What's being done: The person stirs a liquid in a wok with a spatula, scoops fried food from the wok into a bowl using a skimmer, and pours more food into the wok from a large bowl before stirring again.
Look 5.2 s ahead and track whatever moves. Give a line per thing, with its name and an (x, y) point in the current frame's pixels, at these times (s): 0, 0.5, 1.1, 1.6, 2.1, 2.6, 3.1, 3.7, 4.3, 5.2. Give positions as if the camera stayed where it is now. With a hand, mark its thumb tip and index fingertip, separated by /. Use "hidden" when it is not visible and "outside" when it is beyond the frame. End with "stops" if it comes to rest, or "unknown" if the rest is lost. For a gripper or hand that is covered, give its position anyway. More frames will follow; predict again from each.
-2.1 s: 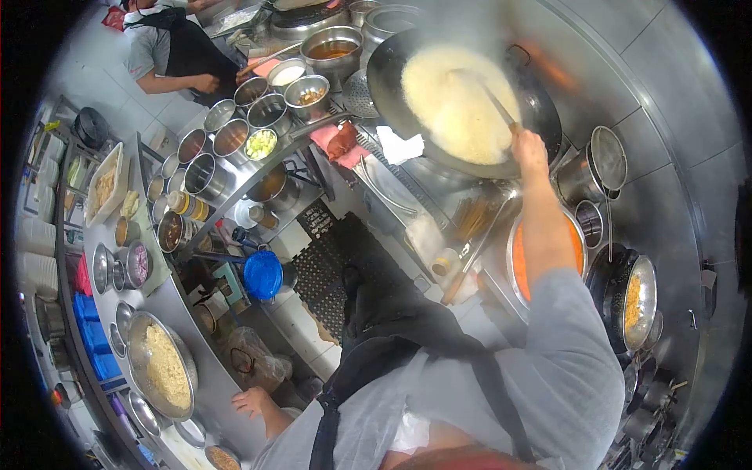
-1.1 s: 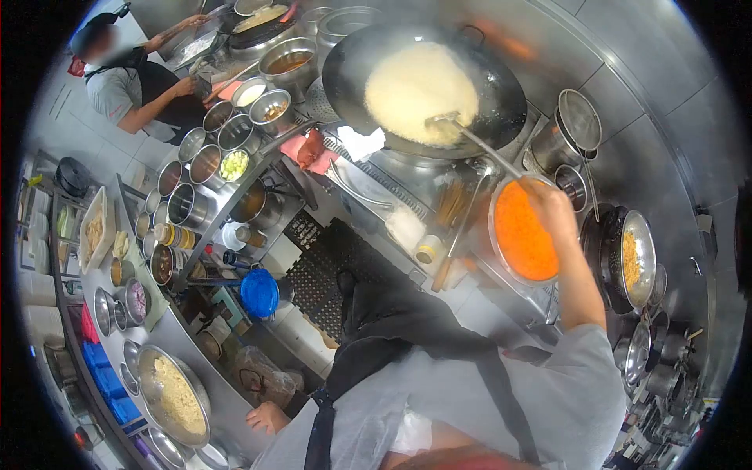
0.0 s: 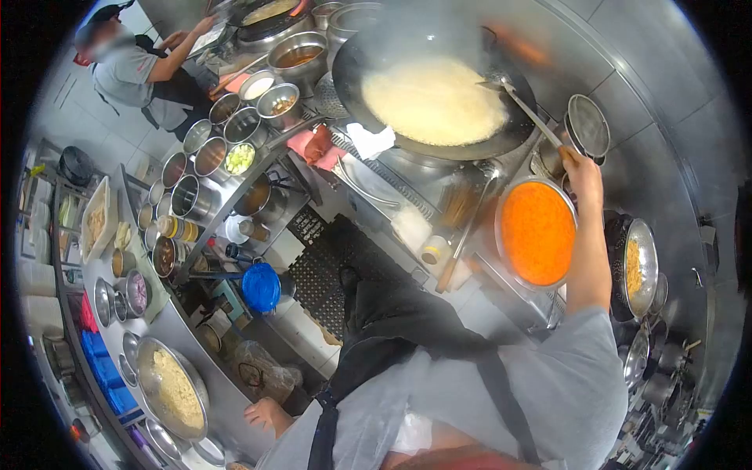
long metal spatula with wooden handle: (531, 115) (497, 149) (485, 91) (544, 145) (460, 145) (433, 93) (510, 108) (504, 145) (489, 88) (501, 151)
right hand: (567, 154)/(567, 144) (537, 196)/(534, 178) (502, 115)/(503, 108) (584, 185)/(585, 170) (507, 192)/(506, 172) (456, 118)/(454, 114) (538, 132)/(537, 127) (539, 190)/(534, 172) (504, 113)/(502, 113) (539, 188)/(535, 173)

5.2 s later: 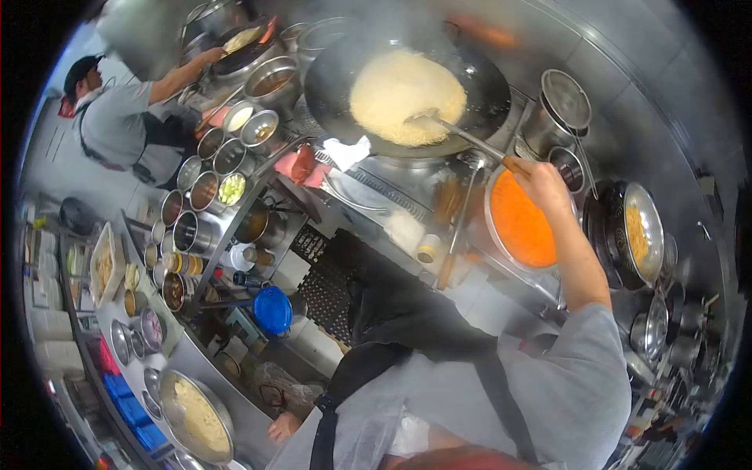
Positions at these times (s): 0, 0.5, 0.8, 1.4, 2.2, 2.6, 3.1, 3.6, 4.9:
long metal spatula with wooden handle: (472, 140) (432, 96) (451, 83) (515, 139) (426, 97) (484, 103) (549, 165) (531, 210) (519, 206)
right hand: (517, 170)/(510, 155) (456, 118)/(455, 112) (472, 103)/(470, 98) (563, 168)/(562, 153) (452, 118)/(450, 110) (510, 129)/(510, 119) (557, 235)/(563, 225) (513, 272)/(525, 258) (563, 159)/(564, 163)

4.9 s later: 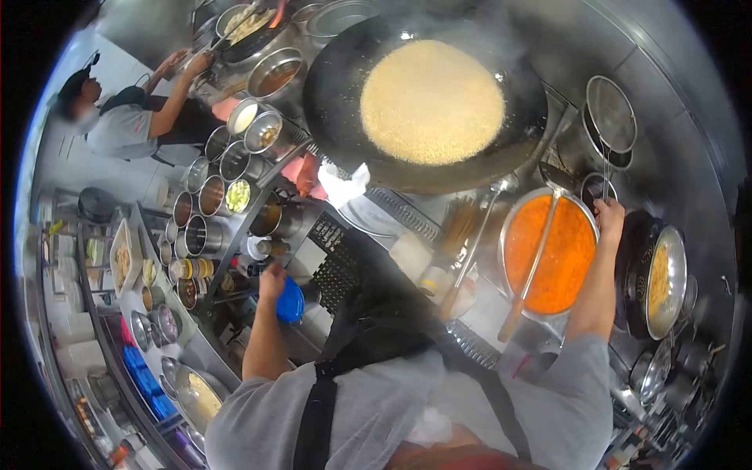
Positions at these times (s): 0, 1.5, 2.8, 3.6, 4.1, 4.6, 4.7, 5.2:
fine mesh strainer with wire handle: (611, 115) (364, 40) (384, 43) (454, 47) (361, 87) (382, 48) (387, 44) (396, 26)
perforated steel skimmer: hidden (277, 107) (320, 46) (357, 69) (312, 51) (308, 53) stops
left hand: (283, 268)/(279, 257) (273, 200)/(275, 193) (298, 132)/(301, 128) (324, 131)/(324, 133) (294, 126)/(298, 123) (287, 130)/(290, 129) (287, 133)/(290, 131) (282, 135)/(285, 132)
right hand: (597, 198)/(597, 203) (419, 124)/(415, 126) (435, 164)/(432, 155) (518, 192)/(525, 176) (439, 181)/(438, 187) (426, 125)/(426, 133) (423, 116)/(422, 127) (431, 115)/(429, 124)

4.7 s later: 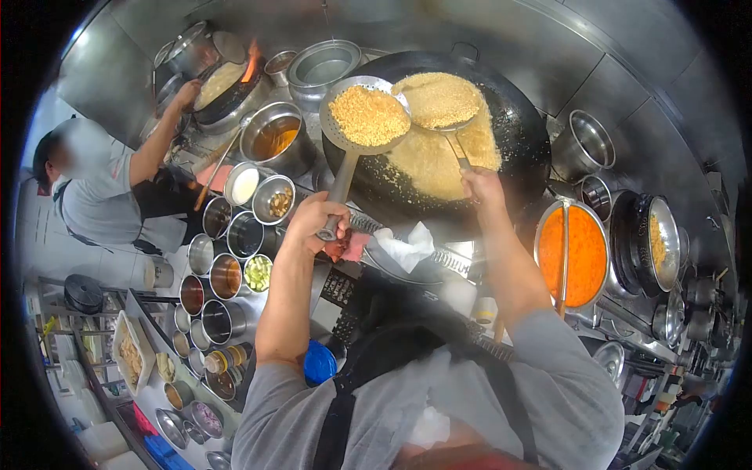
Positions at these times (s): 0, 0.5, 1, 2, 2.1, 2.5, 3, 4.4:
fine mesh strainer with wire handle: (442, 102) (454, 86) (473, 111) (514, 133) (491, 151) (439, 137) (438, 96) (430, 99)
perforated steel skimmer: (365, 115) (363, 114) (385, 124) (395, 131) (382, 124) (362, 113) (369, 126) (411, 144)
left hand: (344, 204)/(344, 202) (343, 208)/(343, 204) (363, 205)/(360, 203) (369, 205)/(366, 202) (361, 202)/(356, 197) (344, 195)/(345, 194) (345, 213)/(344, 211) (387, 204)/(385, 207)
right hand: (463, 166)/(465, 177) (476, 166)/(476, 175) (500, 202)/(496, 199) (557, 223)/(557, 216) (541, 237)/(541, 238) (474, 199)/(476, 207) (459, 159)/(461, 168) (512, 232)/(514, 211)

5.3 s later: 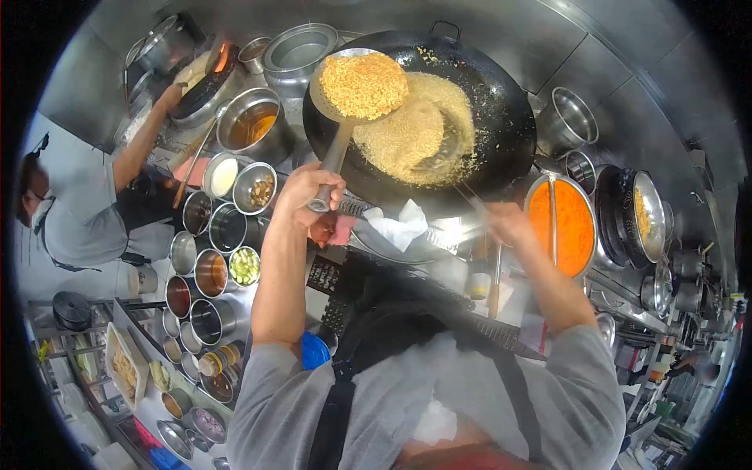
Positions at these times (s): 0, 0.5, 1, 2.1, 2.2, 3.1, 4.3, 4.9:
fine mesh strainer with wire handle: (430, 143) (413, 82) (439, 62) (451, 77) (458, 86) (539, 142) (685, 210) (679, 240)
perforated steel skimmer: (358, 87) (357, 95) (365, 98) (437, 128) (445, 136) (534, 129) (680, 202) (678, 210)
left hand: (337, 174)/(337, 168) (333, 185)/(334, 180) (340, 192)/(339, 192) (408, 191)/(407, 193) (416, 200)/(413, 203) (484, 182)/(481, 181) (655, 208)/(652, 204) (649, 221)/(651, 204)
right hand: (484, 214)/(484, 218) (441, 150)/(446, 160) (460, 137)/(462, 144) (533, 209)/(530, 189) (544, 210)/(541, 191) (537, 217)/(536, 222) (658, 269)/(657, 261) (657, 290)/(659, 282)

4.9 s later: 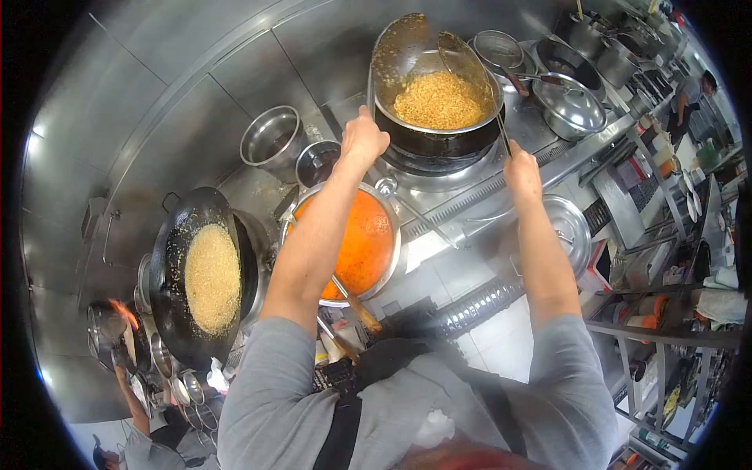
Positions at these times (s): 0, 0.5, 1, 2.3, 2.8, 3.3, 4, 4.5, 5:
fine mesh strainer with wire handle: (466, 68) (462, 67) (229, 141) (152, 320) (149, 316) (154, 267) (196, 328) (171, 339) (164, 301)
perforated steel skimmer: (403, 56) (404, 67) (148, 258) (124, 363) (161, 333) (156, 339) (139, 358) (134, 358) (145, 351)
left hand: (374, 133)/(364, 111) (360, 160)/(349, 119) (196, 330)/(190, 309) (168, 398)/(164, 389) (188, 363)/(188, 363) (184, 374)/(184, 374) (175, 391)/(175, 384) (168, 392)/(168, 386) (177, 386)/(177, 383)
right hand: (514, 154)/(509, 140) (499, 151)/(497, 139) (330, 219)/(335, 196) (203, 337)/(204, 333) (207, 325)/(197, 315) (216, 279)/(210, 269) (245, 338)/(247, 330) (228, 358)/(227, 350) (227, 337)/(223, 329)

